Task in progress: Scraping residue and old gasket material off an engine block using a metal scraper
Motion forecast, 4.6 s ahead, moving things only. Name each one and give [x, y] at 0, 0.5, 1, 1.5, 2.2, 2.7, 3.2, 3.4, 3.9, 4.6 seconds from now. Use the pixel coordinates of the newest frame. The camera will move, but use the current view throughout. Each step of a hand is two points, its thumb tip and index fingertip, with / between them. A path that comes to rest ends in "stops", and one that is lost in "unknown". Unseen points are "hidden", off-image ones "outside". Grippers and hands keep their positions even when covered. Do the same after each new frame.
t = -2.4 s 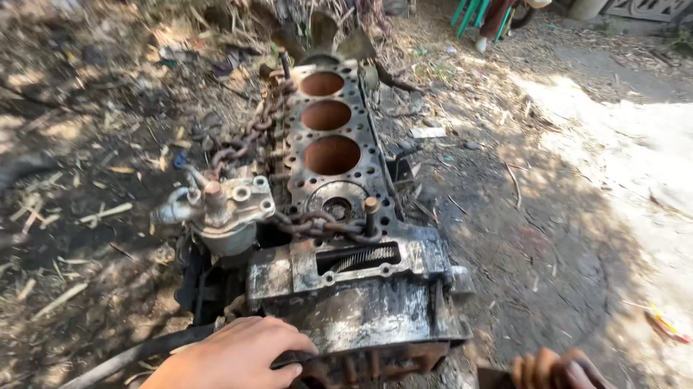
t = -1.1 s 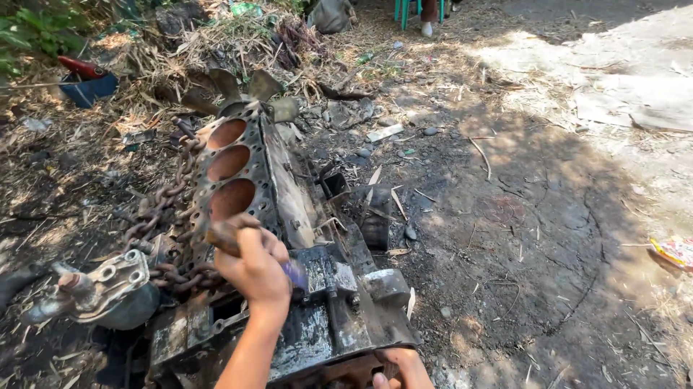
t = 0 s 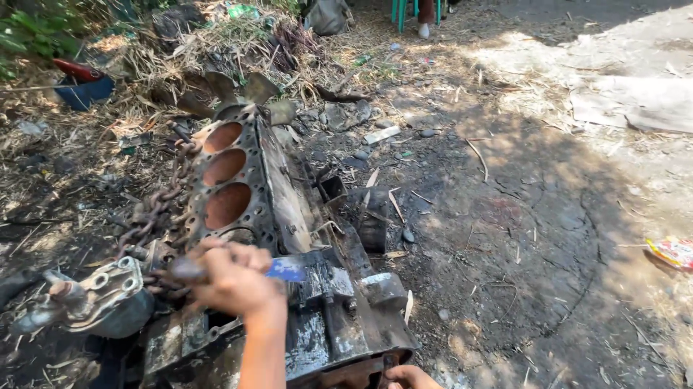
metal scraper with wooden handle: [244, 269] [260, 268] [279, 257] [285, 253] [279, 245] [288, 268] [285, 234] [302, 268] [230, 273] [351, 385]
left hand: [220, 250]/[214, 246] [239, 244]/[235, 241] [266, 236]/[263, 232] [275, 233]/[269, 228] [278, 225]/[277, 222] [281, 247]/[278, 242] [293, 221]/[298, 218] [306, 247]/[306, 241] [215, 255]/[211, 248] outside
right hand: [385, 383]/[389, 384] [382, 380]/[381, 371] [393, 384]/[386, 383] [381, 376]/[377, 366] [380, 387]/[377, 364] [378, 384]/[380, 374] outside/[379, 380] outside/[382, 377] outside/[395, 384] [396, 379]/[386, 378]

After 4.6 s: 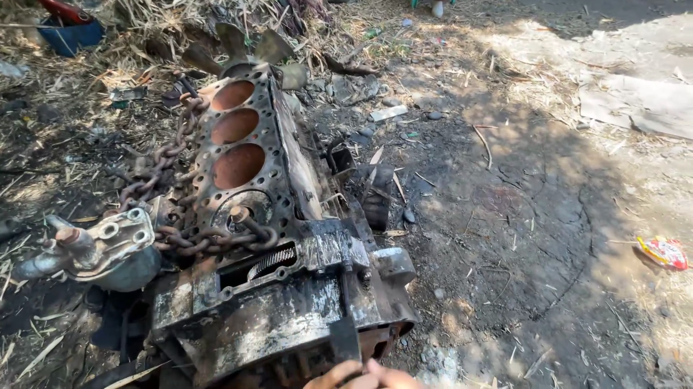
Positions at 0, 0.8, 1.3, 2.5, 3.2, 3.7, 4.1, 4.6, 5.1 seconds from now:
metal scraper with wooden handle: [349, 362] [400, 342] [386, 328] [372, 320] [370, 315] [366, 312] [363, 309] [363, 302] [411, 307]
left hand: [358, 381]/[370, 374] [303, 344]/[271, 258] [304, 341]/[276, 262] [305, 335]/[275, 259] [306, 334]/[277, 258] stops
right hand: [390, 360]/[379, 358] [399, 356]/[394, 326] [400, 348]/[377, 310] [375, 335]/[364, 307] [376, 331]/[363, 297] [365, 321]/[359, 290] [359, 321]/[356, 285] [352, 313]/[355, 281] [410, 294]/[401, 288]

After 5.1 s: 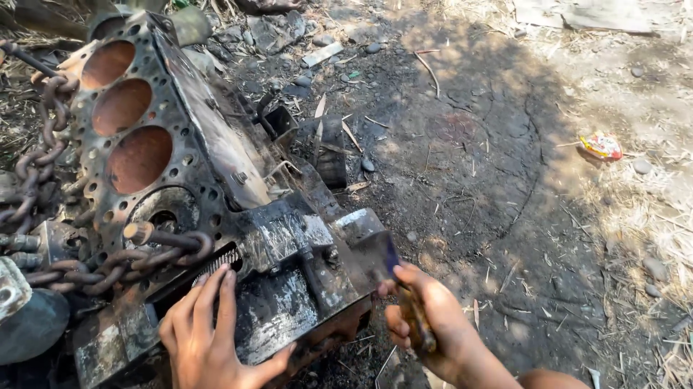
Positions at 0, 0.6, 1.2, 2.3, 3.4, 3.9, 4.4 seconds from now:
metal scraper with wooden handle: [402, 287] [381, 312] [368, 308] [342, 302] [341, 304] [370, 313] [356, 312]
right hand: [397, 275]/[386, 267] [388, 329]/[376, 307] [379, 318]/[358, 310] [342, 325]/[338, 287] [338, 317]/[329, 283] [379, 330]/[355, 313] [360, 339]/[340, 323]

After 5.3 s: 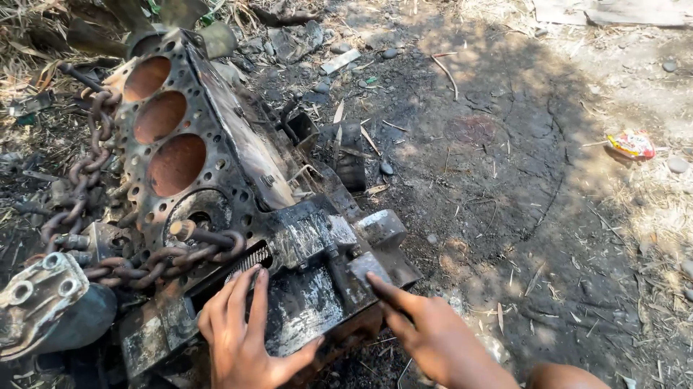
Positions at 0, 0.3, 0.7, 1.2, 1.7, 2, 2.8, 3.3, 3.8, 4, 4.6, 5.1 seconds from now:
metal scraper with wooden handle: [383, 290] [381, 310] [368, 307] [365, 294] [394, 300] [376, 301] [385, 279] [386, 269] [386, 254] [406, 250] [407, 276] [396, 263]
right hand: [386, 318]/[362, 282] [388, 332]/[365, 311] [380, 336]/[356, 302] [363, 309]/[348, 277] [389, 333]/[384, 277] [396, 326]/[366, 290] [406, 303]/[370, 270] [392, 273]/[375, 243] [390, 267]/[380, 246] [411, 266]/[399, 244] [408, 288]/[403, 262] [397, 280]/[389, 261]

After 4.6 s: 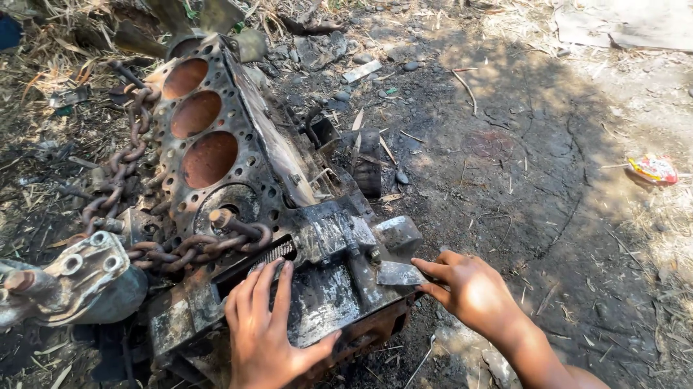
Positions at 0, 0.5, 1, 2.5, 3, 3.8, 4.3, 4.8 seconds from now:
metal scraper with wooden handle: [420, 277] [410, 263] [423, 263] [415, 260] [460, 254] [420, 259] [408, 267] [432, 282]
right hand: [421, 288]/[418, 262] [410, 279]/[403, 262] [421, 280]/[414, 258] [413, 273]/[404, 255] [465, 261]/[457, 267] [425, 270]/[424, 245] [411, 277]/[399, 264] [428, 289]/[428, 264]

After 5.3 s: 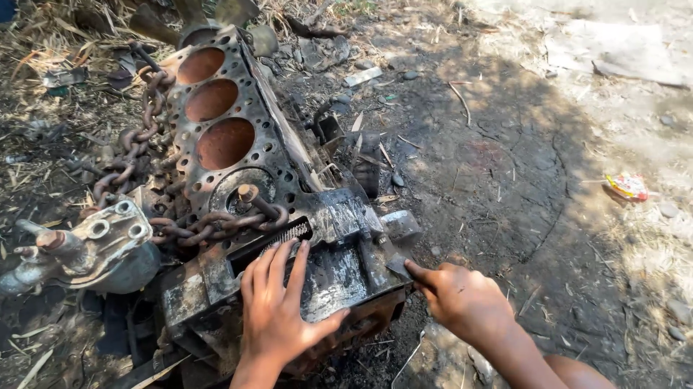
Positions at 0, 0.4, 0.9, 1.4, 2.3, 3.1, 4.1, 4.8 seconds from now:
metal scraper with wooden handle: [414, 273] [407, 272] [407, 262] [383, 252] [398, 253] [396, 265] [437, 252] [428, 289]
right hand: [423, 286]/[412, 267] [407, 271]/[429, 302] [402, 272]/[399, 251] [402, 266]/[381, 244] [414, 257]/[394, 234] [409, 266]/[387, 242] [431, 259]/[436, 265] [442, 308]/[421, 289]

